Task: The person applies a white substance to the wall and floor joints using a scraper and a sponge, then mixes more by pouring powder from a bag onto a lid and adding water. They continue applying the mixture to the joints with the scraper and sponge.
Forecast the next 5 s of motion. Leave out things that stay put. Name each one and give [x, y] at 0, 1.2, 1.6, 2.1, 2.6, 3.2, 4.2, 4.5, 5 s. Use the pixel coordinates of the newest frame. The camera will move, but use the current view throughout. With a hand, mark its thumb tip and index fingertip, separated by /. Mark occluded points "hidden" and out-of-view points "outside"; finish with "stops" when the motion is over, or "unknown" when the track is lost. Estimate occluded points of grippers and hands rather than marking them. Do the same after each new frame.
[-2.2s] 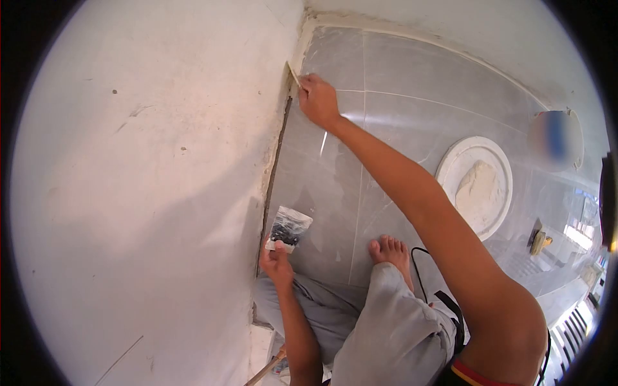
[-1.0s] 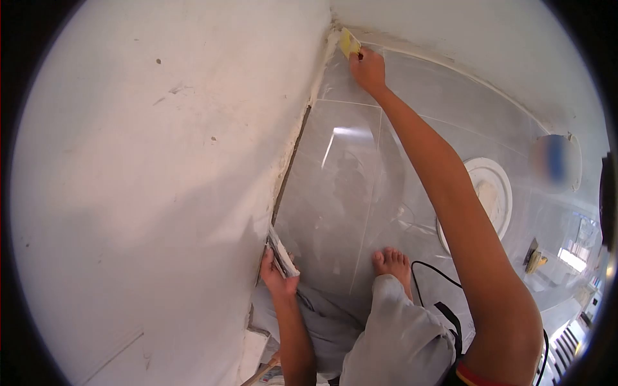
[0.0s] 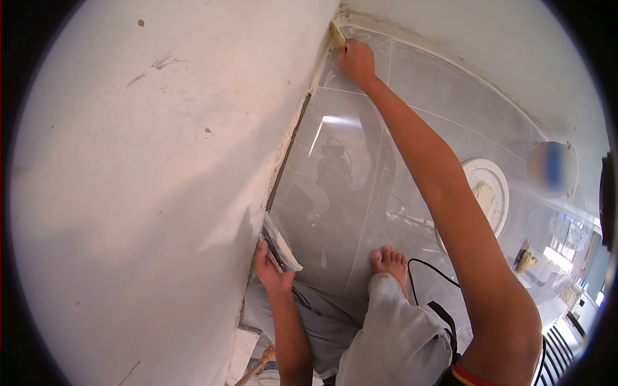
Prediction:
yellow plastic scraper: [338, 37] [385, 269] [495, 198] [471, 210] [480, 241] [411, 252] [314, 117] [331, 178] [371, 256]
dark metal scraper blade: [280, 245] [337, 252] [434, 233] [442, 233] [426, 241] [352, 267] [300, 248] [313, 251] [325, 257]
left hand: [259, 239]/[268, 236] [327, 245]/[334, 241] [429, 232]/[432, 225] [429, 229]/[437, 221] [412, 234]/[416, 229] [328, 266]/[333, 256] [282, 248]/[286, 237] [296, 251]/[301, 245] [304, 252]/[309, 246]
right hand: [340, 46]/[343, 46] [399, 278]/[391, 272] [503, 213]/[499, 201] [480, 221]/[478, 212] [483, 248]/[481, 237] [438, 245]/[415, 252] [334, 121]/[328, 116] [356, 177]/[339, 174] [397, 247]/[372, 258]

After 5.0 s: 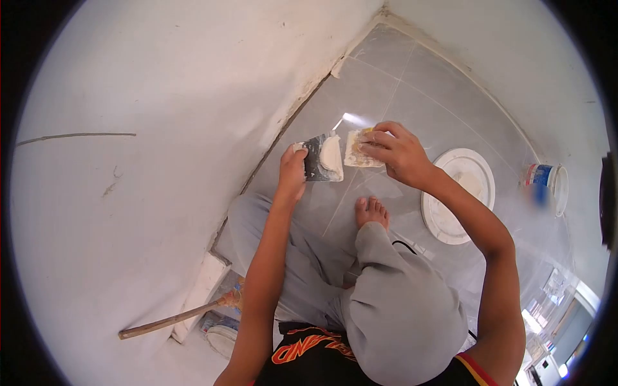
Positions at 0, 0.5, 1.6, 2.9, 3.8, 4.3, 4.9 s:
yellow plastic scraper: [363, 149] [346, 87] [380, 153] [360, 100] [365, 41] [350, 150] [350, 89]
dark metal scraper blade: [322, 158] [298, 155] [315, 138] [284, 152] [281, 161] [306, 141] [290, 153]
left hand: [306, 146]/[312, 143] [282, 147]/[287, 141] [296, 144]/[292, 134] [268, 143]/[274, 138] [266, 154]/[271, 146] [294, 152]/[285, 139] [280, 156]/[277, 147]
right hand: [386, 153]/[364, 145] [360, 91]/[351, 83] [387, 162]/[381, 147] [371, 107]/[365, 101] [367, 39]/[368, 41] [358, 151]/[351, 143] [354, 89]/[351, 90]

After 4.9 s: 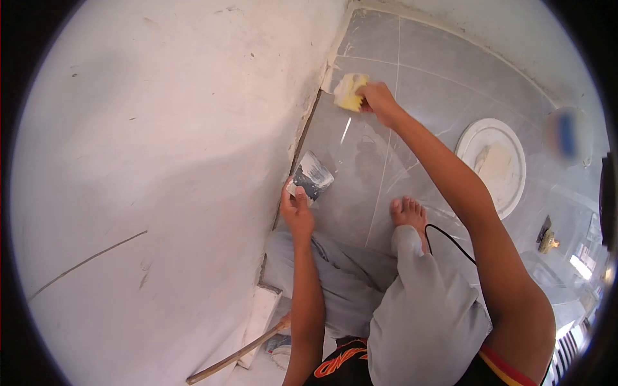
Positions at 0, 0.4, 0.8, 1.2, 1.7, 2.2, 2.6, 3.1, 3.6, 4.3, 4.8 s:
yellow plastic scraper: [351, 92] [327, 64] [346, 157] [386, 155] [357, 150] [326, 79] [357, 44] [351, 33] [335, 60] [335, 147] [365, 178]
dark metal scraper blade: [310, 178] [310, 176] [327, 182] [312, 163] [330, 181] [321, 182] [322, 181] [321, 180] [321, 180] [313, 190] [317, 194]
left hand: [301, 184]/[295, 175] [297, 179]/[293, 170] [315, 180]/[324, 174] [296, 174]/[295, 160] [326, 182]/[320, 172] [310, 185]/[307, 177] [311, 183]/[306, 176] [311, 183]/[307, 176] [310, 183]/[306, 175] [297, 190]/[302, 184] [305, 191]/[311, 181]
right hand: [354, 91]/[352, 92] [327, 51]/[329, 52] [360, 165]/[347, 149] [396, 164]/[389, 156] [367, 152]/[360, 149] [324, 69]/[325, 67] [361, 48]/[364, 47] [352, 38]/[355, 38] [340, 68]/[337, 61] [349, 152]/[342, 143] [383, 185]/[366, 178]

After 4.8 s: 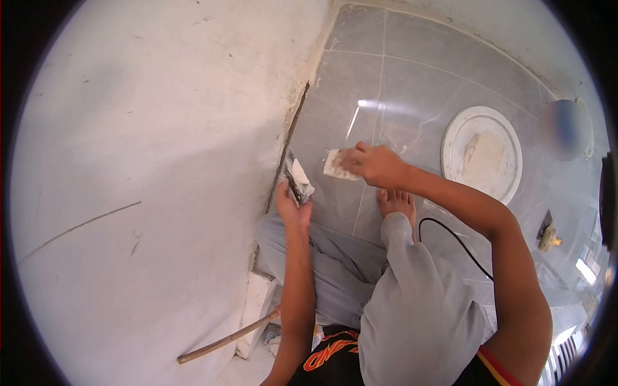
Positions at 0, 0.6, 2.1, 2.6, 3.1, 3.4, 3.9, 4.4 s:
yellow plastic scraper: [341, 164] [336, 157] [497, 144] [456, 144] [483, 184] [472, 190] [416, 158] [356, 224]
dark metal scraper blade: [297, 180] [305, 179] [433, 186] [432, 184] [433, 183] [433, 191] [326, 200] [326, 211]
left hand: [286, 177]/[292, 169] [301, 185]/[294, 176] [421, 175]/[434, 173] [419, 181]/[431, 172] [420, 179]/[429, 171] [414, 183]/[420, 178] [305, 208]/[306, 199] [302, 212]/[303, 200]
right hand: [359, 171]/[342, 164] [345, 155]/[335, 150] [505, 150]/[502, 144] [474, 150]/[465, 141] [488, 190]/[484, 187] [480, 193]/[472, 185] [424, 174]/[415, 163] [379, 213]/[356, 222]

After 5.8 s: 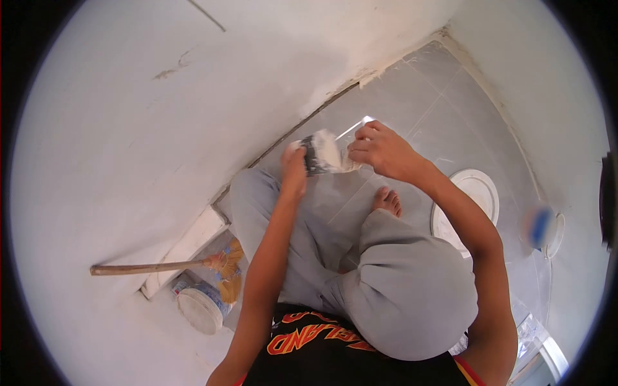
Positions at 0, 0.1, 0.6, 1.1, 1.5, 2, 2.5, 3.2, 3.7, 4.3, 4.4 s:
yellow plastic scraper: [351, 161] [361, 140] [357, 92] [341, 155] [366, 156] [374, 109] [372, 83] [378, 153] [381, 94] [401, 63] [404, 62]
dark metal scraper blade: [319, 153] [300, 151] [301, 155] [312, 159] [309, 135] [313, 159] [314, 155] [326, 130] [313, 151] stops
left hand: [300, 145]/[304, 139] [285, 145]/[290, 139] [287, 153]/[292, 150] [303, 156]/[308, 153] [294, 143]/[289, 131] [306, 159]/[305, 149] [296, 148]/[302, 144] [309, 137]/[309, 128] [308, 152]/[305, 143] stops
right hand: [370, 156]/[353, 153] [380, 139]/[366, 134] [364, 105]/[363, 101] [366, 167]/[346, 155] [374, 161]/[367, 150] [380, 119]/[374, 109] [378, 97]/[375, 93] [387, 157]/[382, 145] [386, 92]/[384, 94] [402, 63]/[401, 64] [406, 70]/[408, 69]

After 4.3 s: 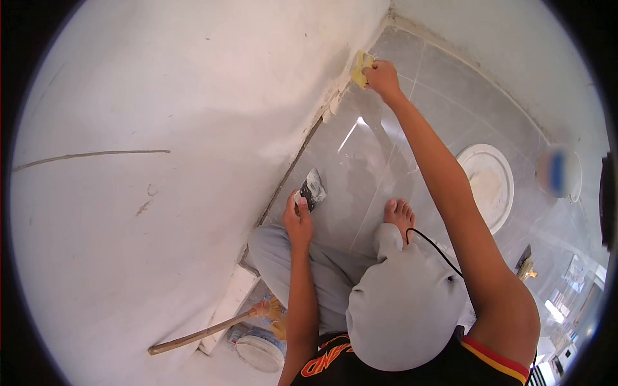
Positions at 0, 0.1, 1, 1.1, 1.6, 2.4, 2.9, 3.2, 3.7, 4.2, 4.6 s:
yellow plastic scraper: [362, 69] [365, 65] [318, 150] [316, 170] [465, 179] [471, 183] [487, 207] [461, 196] [425, 185] [389, 175] [368, 203]
dark metal scraper blade: [310, 191] [311, 192] [304, 197] [301, 202] [384, 188] [448, 195] [444, 192] [435, 186] [363, 185] [348, 207] [344, 199]
left hand: [302, 196]/[299, 189] [302, 195]/[299, 188] [285, 197]/[286, 192] [287, 202]/[290, 196] [374, 178]/[385, 174] [435, 186]/[440, 185] [431, 181]/[435, 177] [410, 183]/[417, 180] [348, 199]/[347, 188] [335, 203]/[334, 198] [326, 200]/[332, 193]
right hand: [363, 68]/[363, 69] [370, 72]/[371, 70] [326, 155]/[325, 150] [329, 172]/[325, 167] [468, 188]/[465, 175] [476, 192]/[475, 186] [499, 216]/[493, 205] [455, 197]/[451, 186] [436, 187]/[427, 179] [399, 183]/[390, 175] [380, 202]/[369, 193]

